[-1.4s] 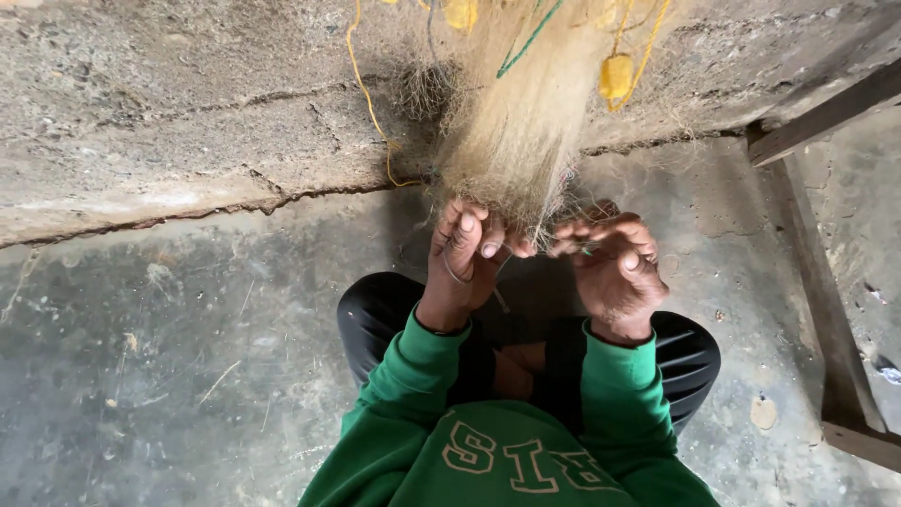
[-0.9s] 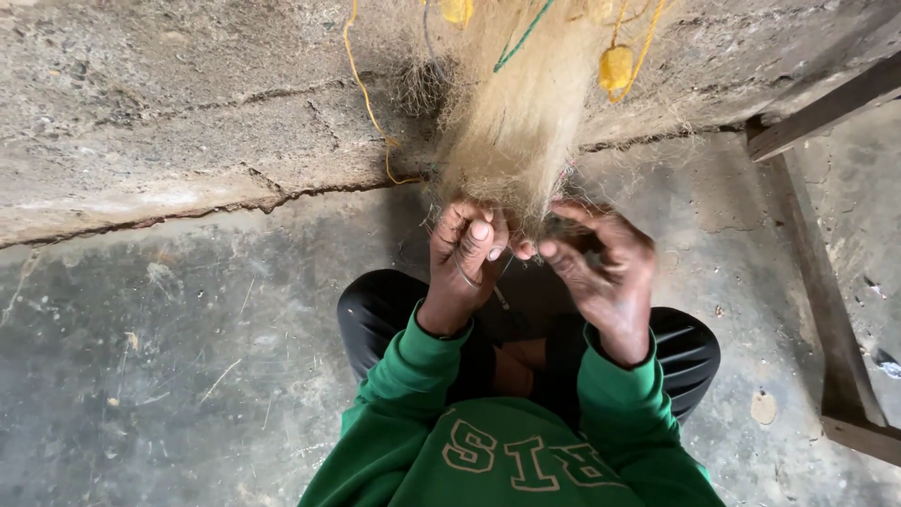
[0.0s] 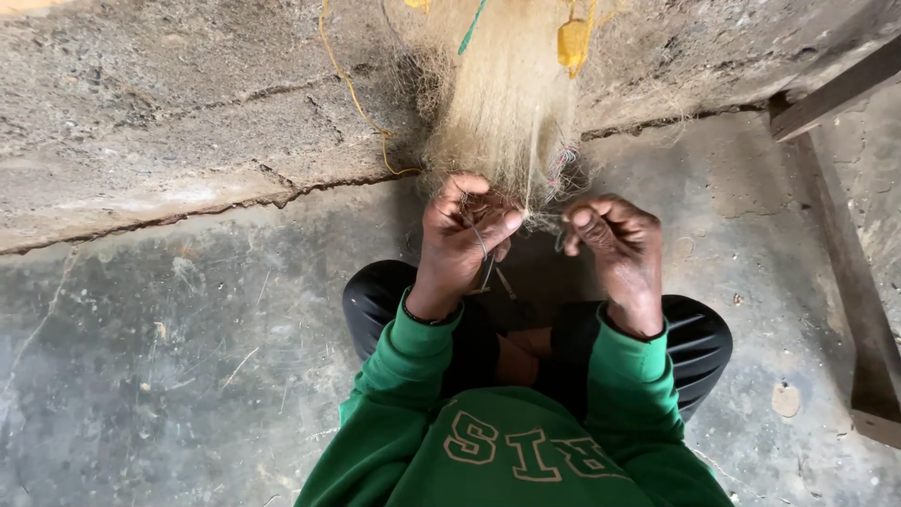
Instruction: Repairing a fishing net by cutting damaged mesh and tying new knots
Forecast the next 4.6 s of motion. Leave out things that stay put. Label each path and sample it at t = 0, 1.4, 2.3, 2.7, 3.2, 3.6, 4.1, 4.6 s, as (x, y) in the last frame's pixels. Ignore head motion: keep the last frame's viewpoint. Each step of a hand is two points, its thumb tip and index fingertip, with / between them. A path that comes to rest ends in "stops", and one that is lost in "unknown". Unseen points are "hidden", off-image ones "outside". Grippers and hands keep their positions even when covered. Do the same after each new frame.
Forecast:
left hand: (517, 218)/(489, 192) (513, 219)/(485, 202) (519, 224)/(495, 212) (476, 211)/(444, 196) (525, 239)/(502, 223) (514, 219)/(500, 208) (510, 218)/(494, 204) (511, 224)/(492, 199)
right hand: (574, 208)/(568, 220) (522, 215)/(532, 211) (536, 212)/(541, 212) (538, 219)/(542, 212) (534, 220)/(544, 220) (530, 220)/(539, 222) (520, 215)/(529, 216) (526, 218)/(522, 216)

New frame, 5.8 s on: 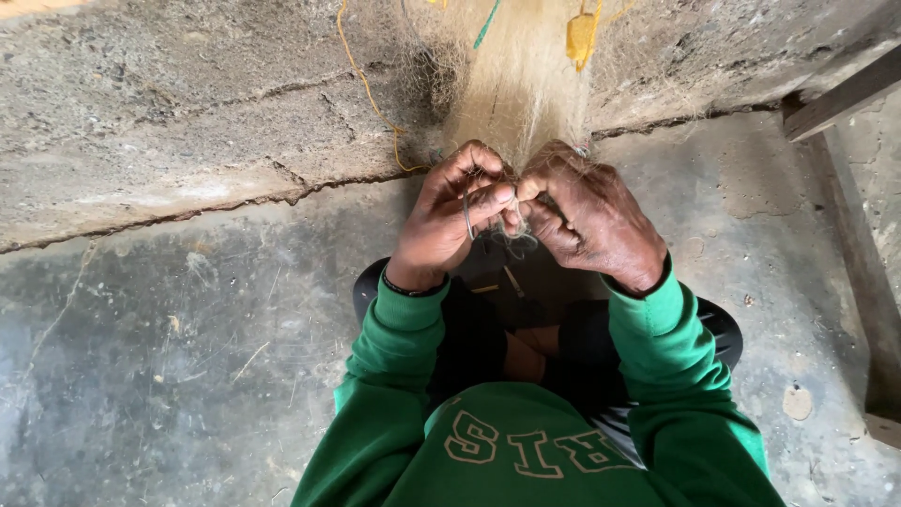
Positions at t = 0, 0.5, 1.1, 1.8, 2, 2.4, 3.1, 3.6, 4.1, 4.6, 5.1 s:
left hand: (505, 195)/(497, 176) (499, 232)/(469, 203) (520, 225)/(503, 207) (513, 209)/(501, 211) (512, 216)/(498, 215) (503, 214)/(481, 201) (509, 223)/(485, 222) (503, 246)/(483, 238) (476, 239)/(467, 226) (482, 284)/(479, 282) (561, 226)/(562, 239)
right hand: (529, 200)/(528, 199) (527, 207)/(533, 203) (531, 221)/(538, 213) (523, 207)/(531, 205) (520, 203)/(527, 205) (520, 212)/(521, 199) (544, 203)/(544, 185) (533, 217)/(534, 203) (572, 203)/(551, 199) (559, 217)/(547, 221) (560, 227)/(553, 220)

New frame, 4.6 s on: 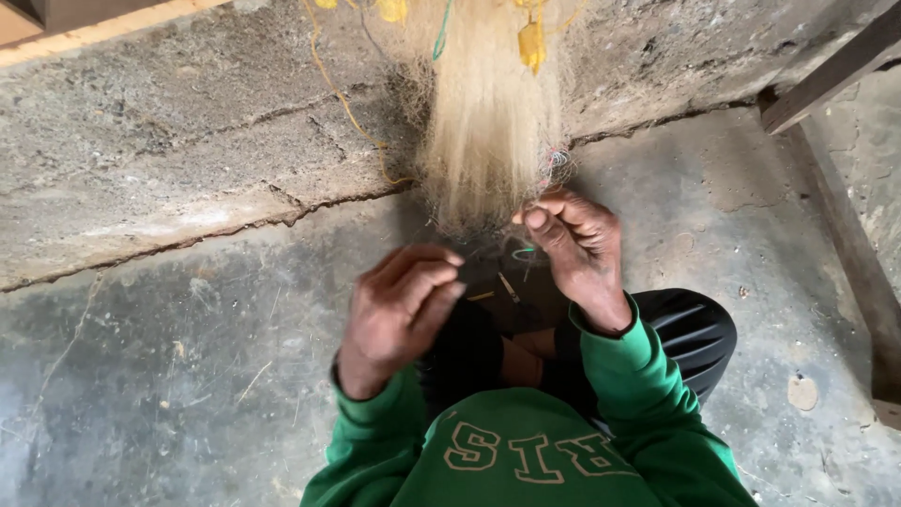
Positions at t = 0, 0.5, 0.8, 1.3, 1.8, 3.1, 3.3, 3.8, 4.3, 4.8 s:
left hand: (463, 282)/(460, 280) (526, 219)/(529, 231) (523, 210)/(524, 221) (508, 210)/(502, 224) (512, 216)/(514, 226) (498, 235)/(487, 237) (497, 226)/(485, 222) (491, 217)/(474, 234) (510, 217)/(495, 227) (499, 206)/(480, 221)
right hand: (532, 215)/(522, 220) (531, 223)/(526, 218) (529, 211)/(537, 206) (520, 217)/(531, 208) (520, 209)/(527, 208) (512, 214)/(521, 213) (518, 214)/(528, 212) (526, 213)/(532, 210) (517, 227)/(526, 219) (514, 219)/(521, 214)

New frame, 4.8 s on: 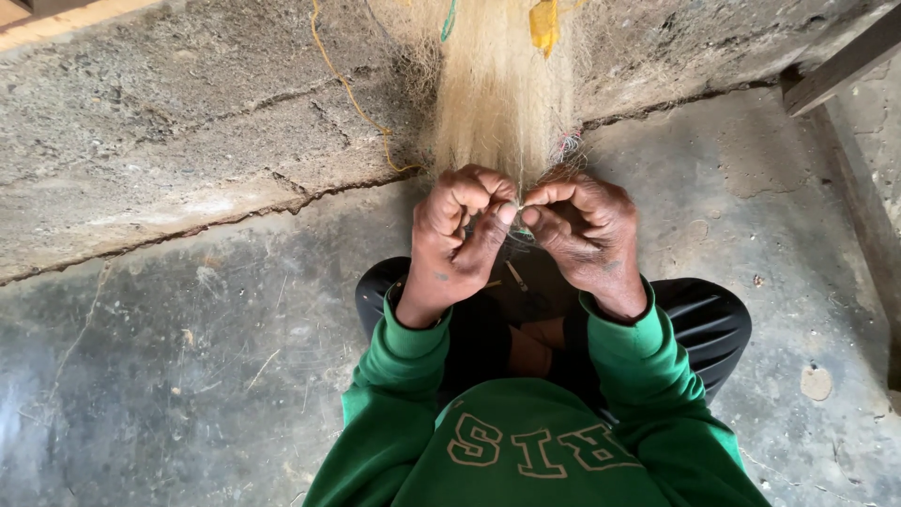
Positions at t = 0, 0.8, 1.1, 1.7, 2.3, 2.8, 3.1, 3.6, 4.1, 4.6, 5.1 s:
left hand: (507, 201)/(488, 218) (506, 208)/(497, 223) (505, 209)/(489, 234) (501, 211)/(479, 231) (496, 206)/(480, 223) (496, 209)/(480, 215) (491, 206)/(478, 217) (486, 201)/(477, 223) (489, 196)/(481, 225) (493, 207)/(475, 237) (489, 209)/(471, 239)
right hand: (523, 212)/(530, 207) (526, 205)/(526, 214) (521, 205)/(523, 212) (516, 205)/(517, 211) (518, 203)/(515, 205) (513, 201)/(511, 210) (515, 201)/(506, 211) (507, 199)/(508, 211) (511, 196)/(511, 207) (509, 200)/(512, 211) (509, 204)/(513, 215)

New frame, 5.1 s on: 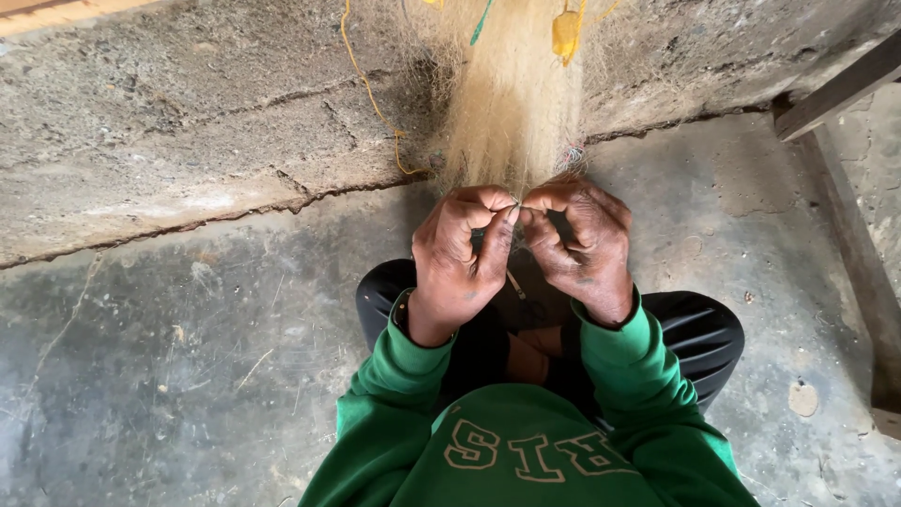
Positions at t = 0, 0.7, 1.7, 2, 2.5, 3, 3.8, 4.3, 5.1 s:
left hand: (508, 205)/(490, 234) (502, 198)/(488, 226) (509, 196)/(491, 189) (505, 198)/(481, 190) (508, 199)/(478, 198) (508, 199)/(479, 206) (522, 204)/(494, 216) (515, 195)/(493, 221) (513, 218)/(515, 210)

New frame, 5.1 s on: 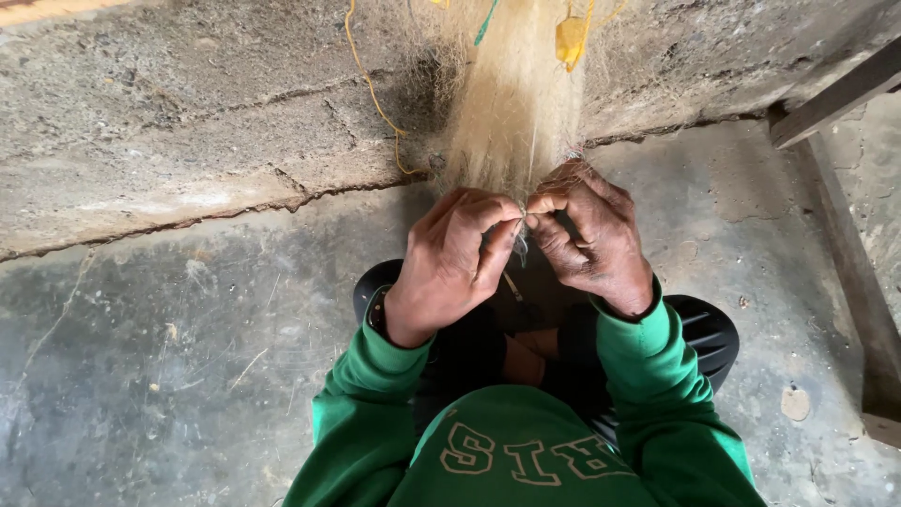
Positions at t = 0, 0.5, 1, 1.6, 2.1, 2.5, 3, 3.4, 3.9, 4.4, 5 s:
left hand: (519, 218)/(521, 211) (515, 214)/(506, 225) (515, 208)/(505, 224) (502, 193)/(492, 214) (504, 197)/(492, 217) (506, 191)/(490, 218) (510, 192)/(494, 219) (513, 192)/(497, 220) (512, 197)/(494, 218) (516, 205)/(482, 213) (513, 202)/(503, 228)
right hand: (530, 212)/(532, 211) (526, 212)/(528, 213) (526, 206)/(534, 214) (526, 191)/(528, 196) (516, 193)/(527, 199) (518, 190)/(529, 196) (532, 192)/(529, 198) (536, 194)/(535, 198) (538, 194)/(530, 199) (523, 201)/(531, 199) (538, 205)/(533, 205)

